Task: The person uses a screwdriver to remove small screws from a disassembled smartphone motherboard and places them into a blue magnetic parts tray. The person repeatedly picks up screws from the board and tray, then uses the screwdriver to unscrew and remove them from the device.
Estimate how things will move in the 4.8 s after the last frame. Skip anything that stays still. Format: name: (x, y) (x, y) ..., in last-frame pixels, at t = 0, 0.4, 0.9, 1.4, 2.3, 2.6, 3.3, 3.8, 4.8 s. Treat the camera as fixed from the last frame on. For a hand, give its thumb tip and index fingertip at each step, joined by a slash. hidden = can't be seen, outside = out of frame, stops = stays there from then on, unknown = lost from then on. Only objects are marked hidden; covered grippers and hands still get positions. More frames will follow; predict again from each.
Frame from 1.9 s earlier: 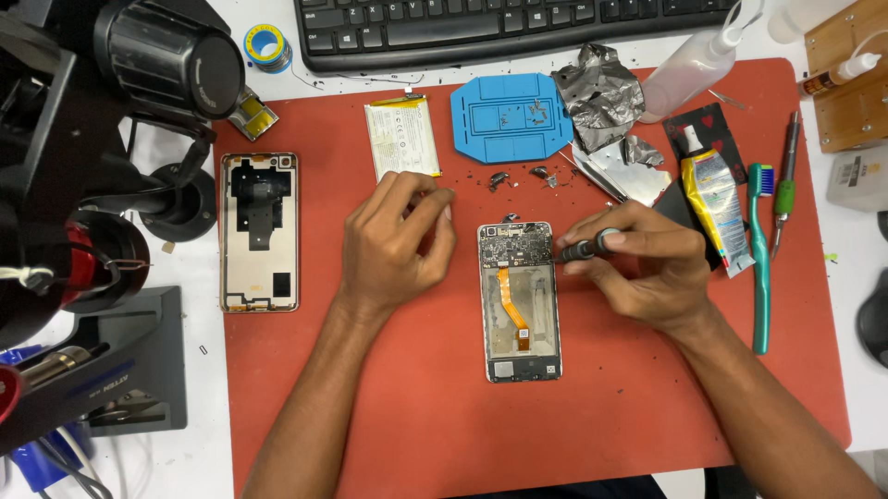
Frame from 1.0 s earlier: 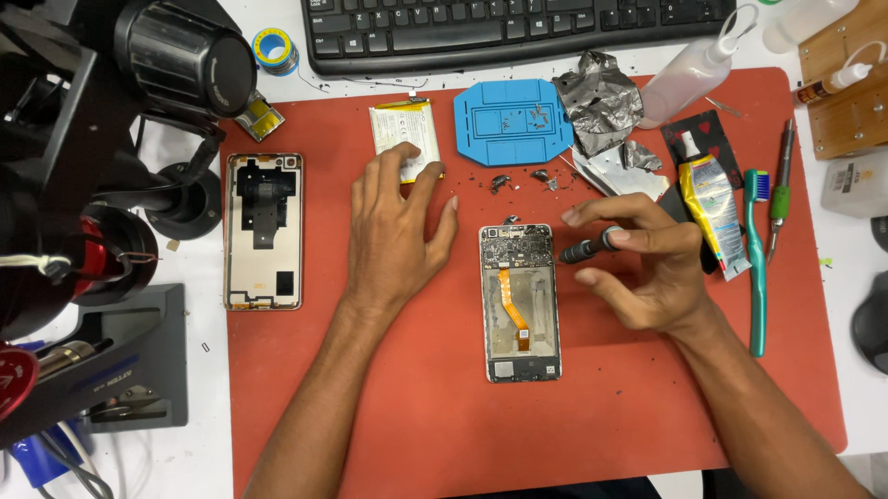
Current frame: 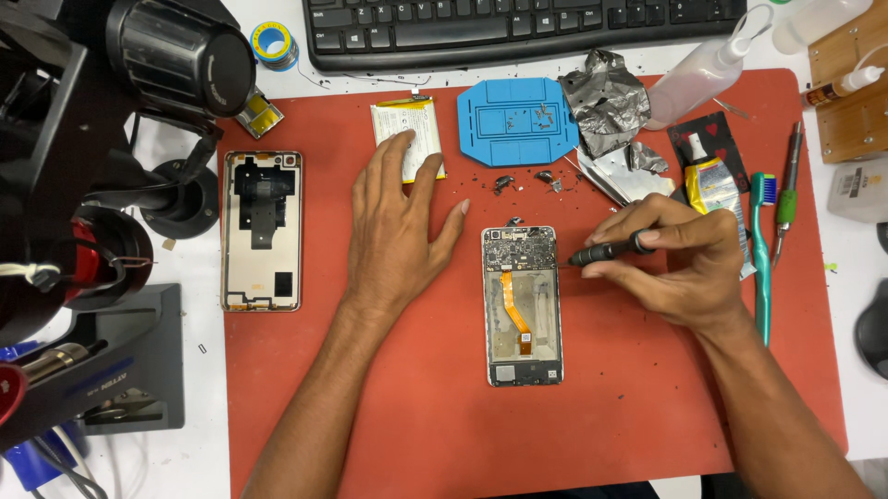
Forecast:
black precision screwdriver: (610, 249) (603, 257) (595, 252) (597, 248) (593, 253) (587, 256) (589, 257) (588, 250) (706, 230)
left hand: (463, 202)/(438, 160) (452, 190)/(450, 188) (458, 192)/(432, 221) (454, 187)/(424, 214) (467, 212)/(481, 205) (478, 219)/(480, 229) (490, 262)/(494, 224) (455, 251)/(504, 205) (530, 328)/(565, 309)
right hand: (589, 280)/(647, 237) (607, 268)/(631, 256) (595, 266)/(620, 245) (591, 267)/(630, 242) (570, 277)/(605, 238) (578, 270)/(604, 243) (573, 279)/(592, 249) (574, 274)/(607, 238) (685, 246)/(750, 185)

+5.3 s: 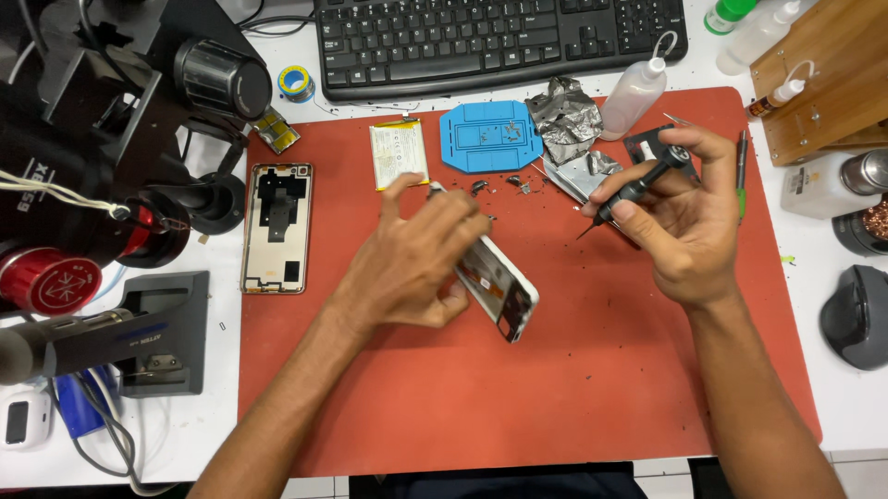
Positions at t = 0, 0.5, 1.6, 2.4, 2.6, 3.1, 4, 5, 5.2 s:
black precision screwdriver: (633, 191) (557, 231) (565, 171) (538, 121) (539, 123) (542, 130) (583, 141) (531, 194) (529, 197)
opened smartphone with exposed motherboard: (486, 269) (451, 228) (489, 310) stops
left hand: (455, 287)/(484, 221) (473, 269)/(407, 235) (481, 228)/(441, 238) (456, 143)/(461, 140) (463, 149)/(465, 138) (482, 152)/(477, 146) (482, 136)/(484, 142) (443, 199)/(453, 224) (452, 206)/(463, 220)
right hand: (618, 205)/(664, 148) (551, 243)/(535, 215) (555, 177)/(565, 154) (522, 119)/(534, 112) (527, 122)/(538, 113) (532, 128)/(546, 118) (572, 143)/(587, 133) (529, 194)/(534, 176) (530, 196)/(534, 180)

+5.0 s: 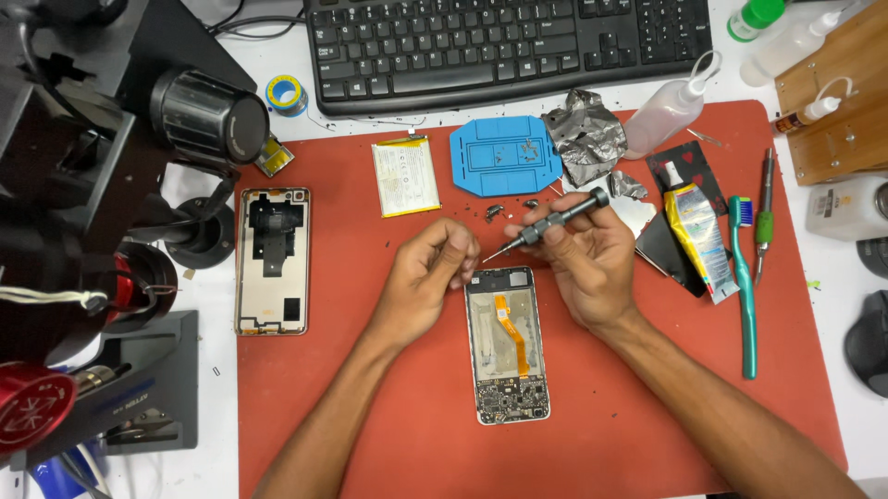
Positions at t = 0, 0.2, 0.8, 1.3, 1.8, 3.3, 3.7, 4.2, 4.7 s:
black precision screwdriver: (552, 223) (549, 227) (554, 237) (551, 247) (557, 241) (550, 222) (549, 224) (513, 266) (521, 274)
tiny screw: (477, 266) (480, 264) (477, 252) (472, 247) (466, 242) hidden hidden hidden hidden
left hand: (459, 233)/(470, 258) (467, 238)/(479, 251) (470, 235)/(480, 255) (463, 231)/(475, 250) (450, 224)/(481, 241) (472, 284)/(484, 285) (475, 290)/(483, 285) (488, 294)/(486, 283) (490, 292)/(486, 281)
right hand: (551, 224)/(555, 203) (552, 226)/(554, 207) (550, 237)/(565, 223) (535, 252)/(561, 239) (546, 246)/(566, 233) (539, 234)/(541, 203) (534, 240)/(538, 207) (499, 284)/(511, 268) (515, 293)/(525, 282)

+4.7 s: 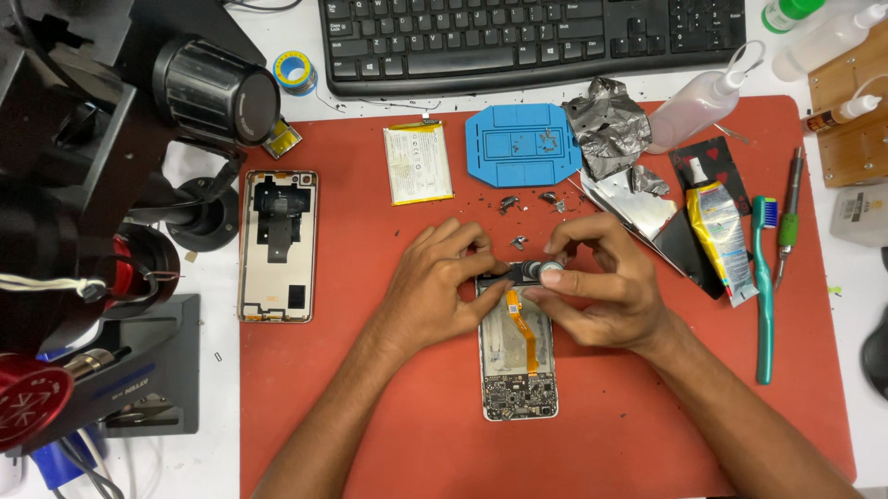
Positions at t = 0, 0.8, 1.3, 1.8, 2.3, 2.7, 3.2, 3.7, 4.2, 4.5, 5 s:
black precision screwdriver: (540, 270) (543, 266) (548, 257) (548, 257) (533, 261) (535, 252) (537, 246) (597, 202) (596, 197) stops
left hand: (503, 286)/(500, 275) (496, 284)/(500, 270) (495, 285)/(500, 268) (495, 286)/(500, 269) (496, 289)/(496, 276) (494, 287)/(497, 275) (500, 279)/(503, 260) (504, 155)/(515, 152) (498, 153)/(513, 151) (506, 152)/(512, 152) (513, 139)/(520, 141)
right hand: (531, 289)/(544, 279) (535, 286)/(552, 269) (552, 276)/(573, 253) (543, 281)/(565, 253) (526, 272)/(539, 256) (522, 266)/(541, 238) (522, 264)/(547, 234) (577, 214)/(651, 161) (575, 213)/(640, 157) stops

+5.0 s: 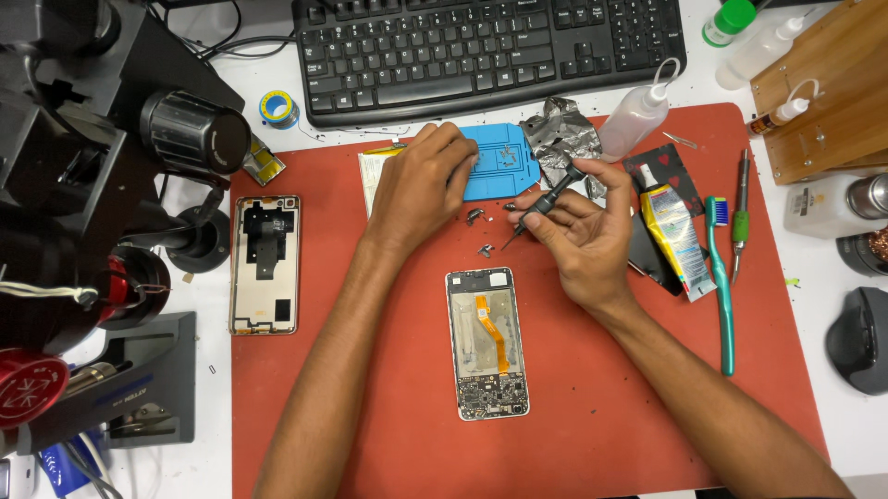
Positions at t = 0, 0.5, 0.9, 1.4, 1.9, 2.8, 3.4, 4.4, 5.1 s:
black precision screwdriver: (547, 201) (559, 194) (570, 216) (578, 222) (578, 225) (529, 226) (492, 244) (466, 265) (461, 267)
left hand: (470, 156)/(478, 157) (487, 167)/(492, 172) (485, 262)/(489, 263) (493, 267)/(497, 266) (491, 265)/(498, 262) (444, 254)/(448, 257) (452, 286)/(455, 281) (456, 284)/(443, 293) (449, 286)/(445, 288)
right hand: (528, 217)/(578, 162) (543, 206)/(597, 152) (565, 223)/(607, 165) (572, 230)/(624, 176) (568, 234)/(626, 184) (516, 237)/(565, 191) (487, 258)/(512, 203) (467, 272)/(464, 250) (463, 274)/(455, 262)

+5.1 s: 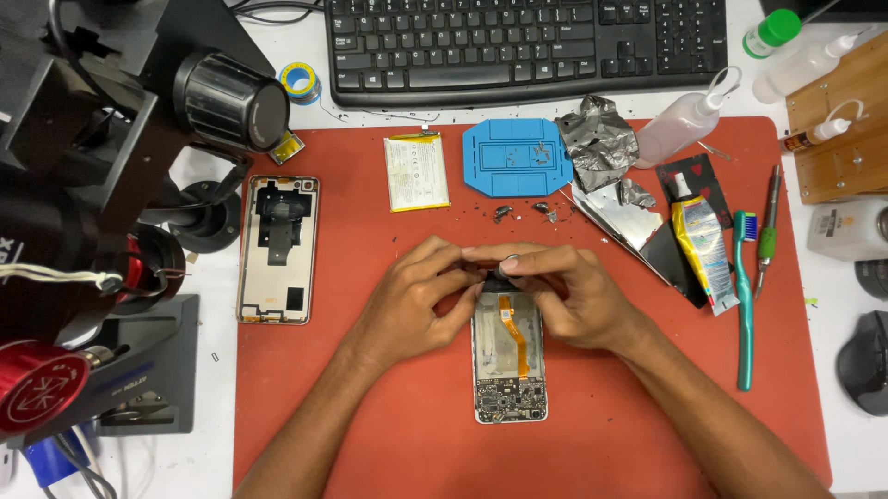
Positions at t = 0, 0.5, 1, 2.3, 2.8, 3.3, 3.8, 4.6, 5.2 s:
right hand: (501, 277)/(499, 265) (506, 274)/(504, 261) (513, 271)/(520, 247) (504, 277)/(515, 254) (507, 273)/(515, 255) (506, 274)/(521, 250) (506, 272)/(518, 250) (491, 282)/(508, 256) (491, 277)/(501, 256)

